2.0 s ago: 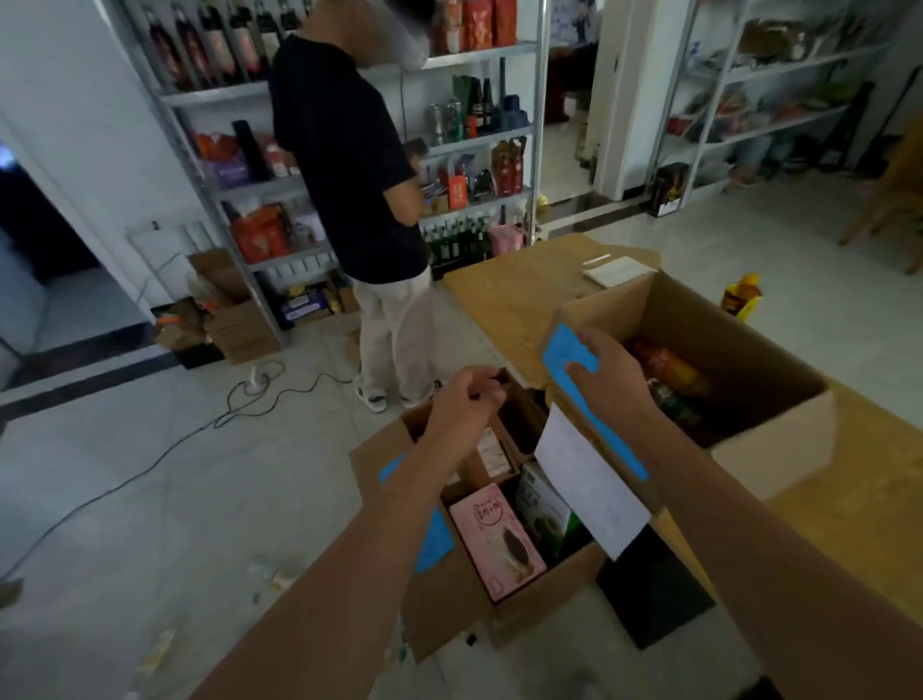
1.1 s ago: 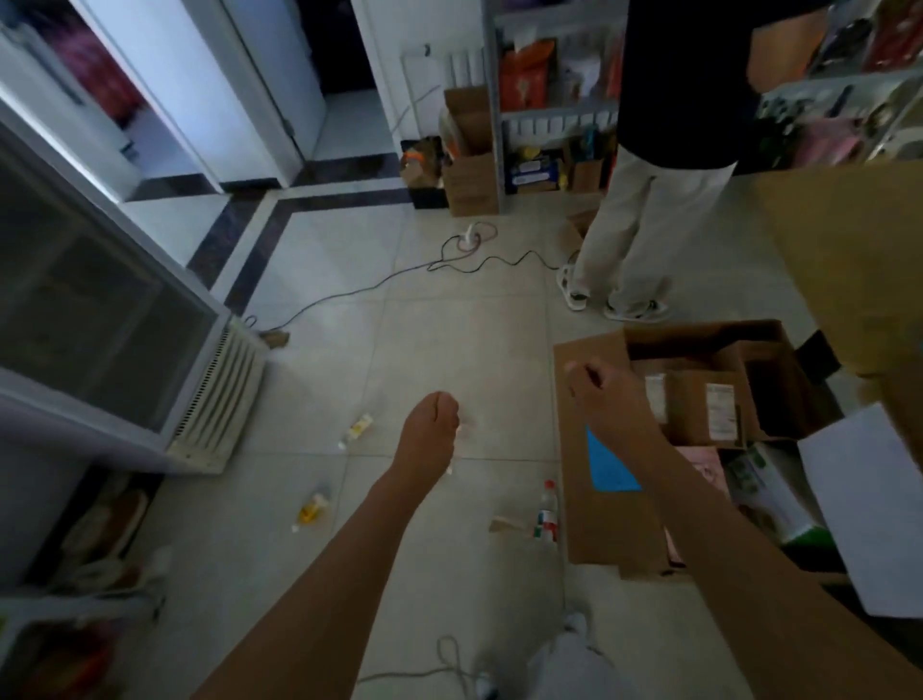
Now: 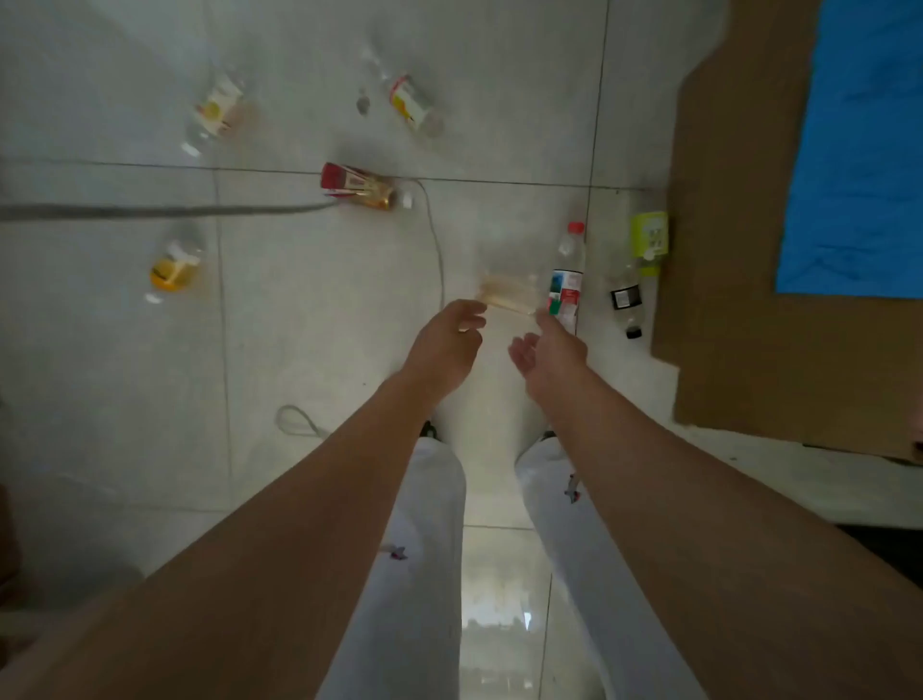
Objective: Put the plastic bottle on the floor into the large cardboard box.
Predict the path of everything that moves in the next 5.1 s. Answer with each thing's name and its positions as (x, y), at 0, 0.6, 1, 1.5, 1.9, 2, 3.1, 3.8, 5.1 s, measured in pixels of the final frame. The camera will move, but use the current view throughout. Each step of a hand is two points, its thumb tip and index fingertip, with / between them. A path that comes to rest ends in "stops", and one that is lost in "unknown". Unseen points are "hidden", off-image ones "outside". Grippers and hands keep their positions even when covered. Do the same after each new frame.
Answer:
clear bottle with white cap and green neck label: (522, 294) (519, 292) (515, 296) outside hidden hidden hidden hidden hidden
left hand: (470, 335)/(483, 309) (454, 329)/(466, 317) (443, 318)/(453, 304) (591, 59)/outside unknown
right hand: (529, 309)/(530, 323) (520, 270)/(509, 299) (494, 281)/(522, 302) outside unknown

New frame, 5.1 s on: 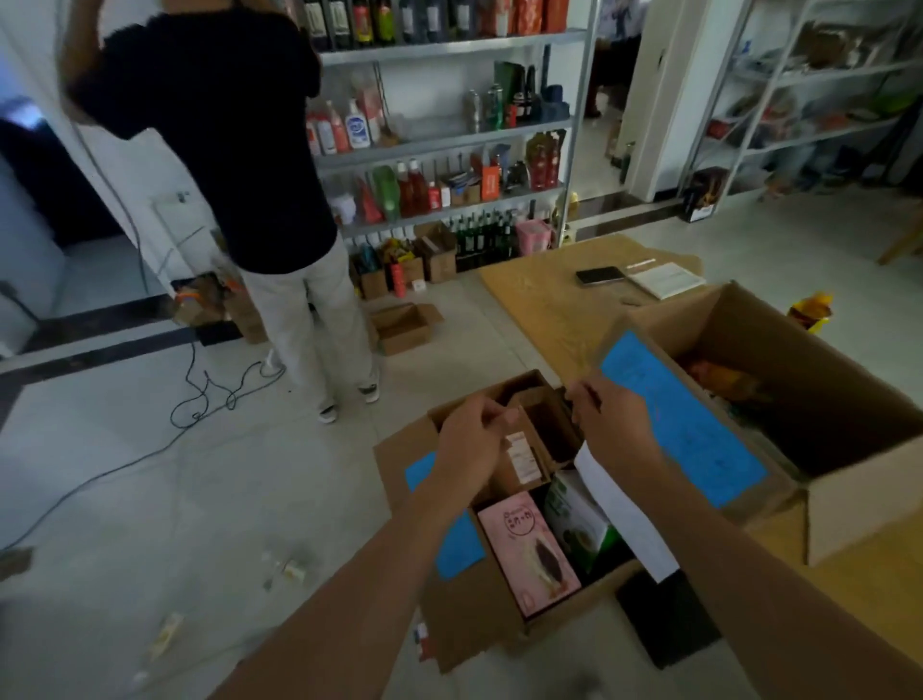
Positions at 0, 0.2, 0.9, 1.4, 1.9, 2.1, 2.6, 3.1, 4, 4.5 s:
clear water bottle with red cap: (423, 637) (423, 637) (423, 637) (423, 637) (423, 637) (423, 637) (426, 630) (368, 608) (420, 341) (758, 359)
left hand: (511, 405)/(507, 418) (424, 441)/(431, 476) (256, 576)/(274, 546) (302, 603)/(301, 580) (368, 617)/(371, 603) (374, 627)/(381, 616) (367, 662)/(374, 649) (311, 610)/(317, 602) (360, 369)/(368, 356) (603, 382)/(613, 370)
right hand: (573, 382)/(577, 408) (499, 439)/(510, 472) (363, 499)/(360, 490) (388, 552)/(389, 544) (431, 606)/(435, 606) (421, 616)/(436, 607) (411, 635)/(435, 610) (350, 610)/(372, 589) (400, 344)/(435, 315) (727, 348)/(787, 330)

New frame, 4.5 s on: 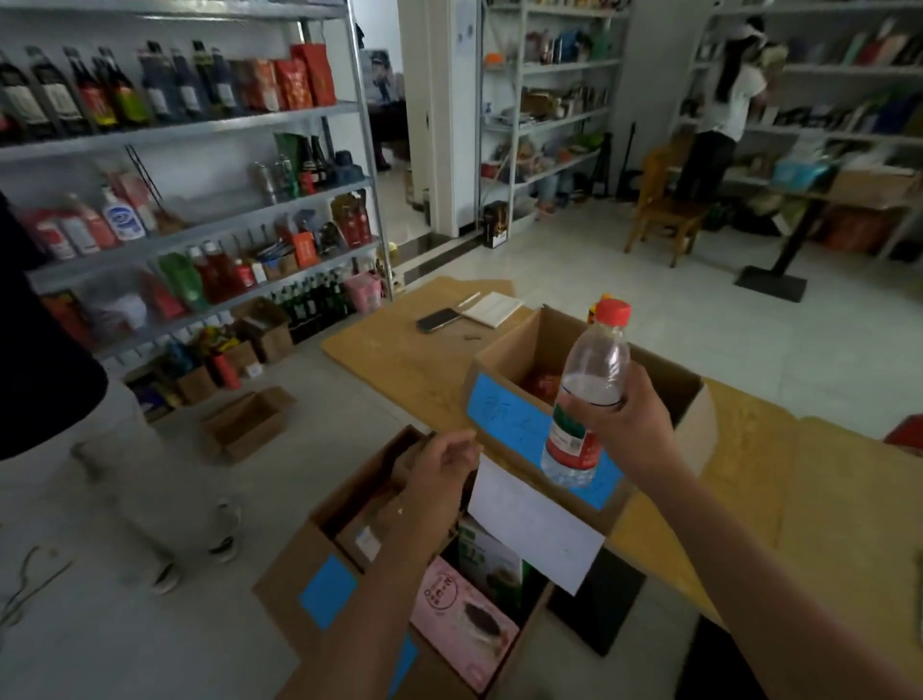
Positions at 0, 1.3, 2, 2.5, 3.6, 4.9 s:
clear water bottle with red cap: (587, 395) (523, 379) (527, 370) stops
left hand: (474, 452)/(479, 437) (570, 433)/(538, 409) (526, 428)/(502, 401) (315, 619)/(315, 583) outside outside
right hand: (562, 394)/(597, 362) (526, 389)/(522, 394) (535, 365)/(529, 359) (383, 557)/(364, 567) outside outside

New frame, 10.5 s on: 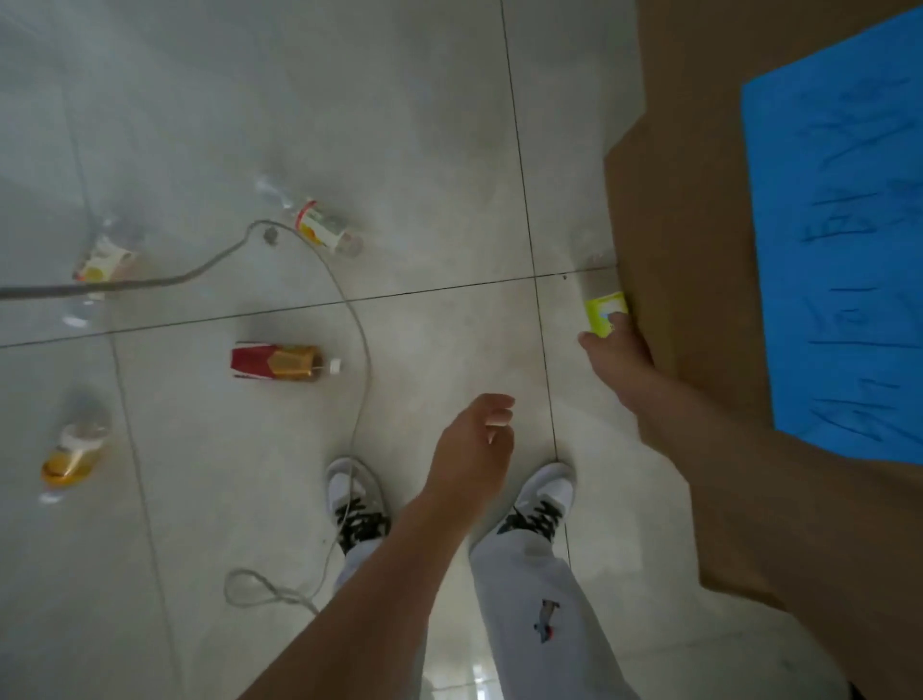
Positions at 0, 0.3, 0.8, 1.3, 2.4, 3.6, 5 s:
clear bottle with lime-green label and cap: (606, 307) (606, 307) (570, 321) (382, 275) hidden hidden hidden
left hand: (500, 430)/(513, 404) (505, 373)/(513, 352) (472, 362)/(480, 341) (232, 366)/(247, 288) unknown
right hand: (579, 332)/(605, 318) (569, 320)/(616, 298) (547, 324)/(586, 309) (332, 259)/(430, 238) unknown

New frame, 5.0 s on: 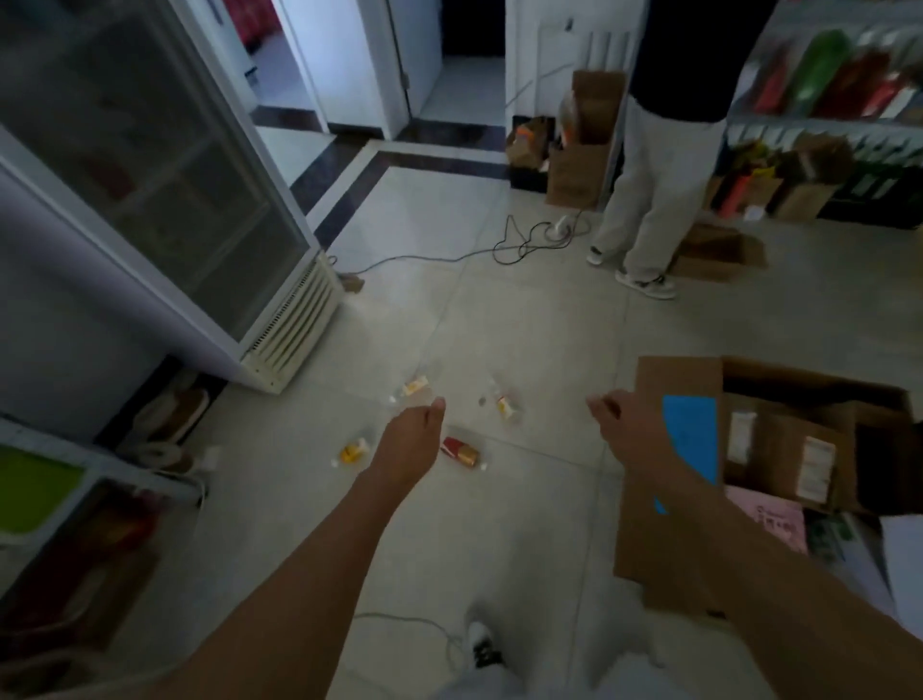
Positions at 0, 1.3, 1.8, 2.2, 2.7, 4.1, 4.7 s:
bottle with red and gold label: (461, 452) (461, 452) (459, 447) (461, 454) (507, 379) outside outside
left hand: (438, 396)/(439, 440) (412, 428)/(417, 420) (438, 453)/(443, 451) (438, 469)/(444, 467) (459, 384)/(464, 382) outside outside
right hand: (589, 398)/(595, 421) (464, 414)/(467, 404) (464, 450)/(468, 438) (461, 461)/(467, 447) (501, 388)/(516, 371) unknown

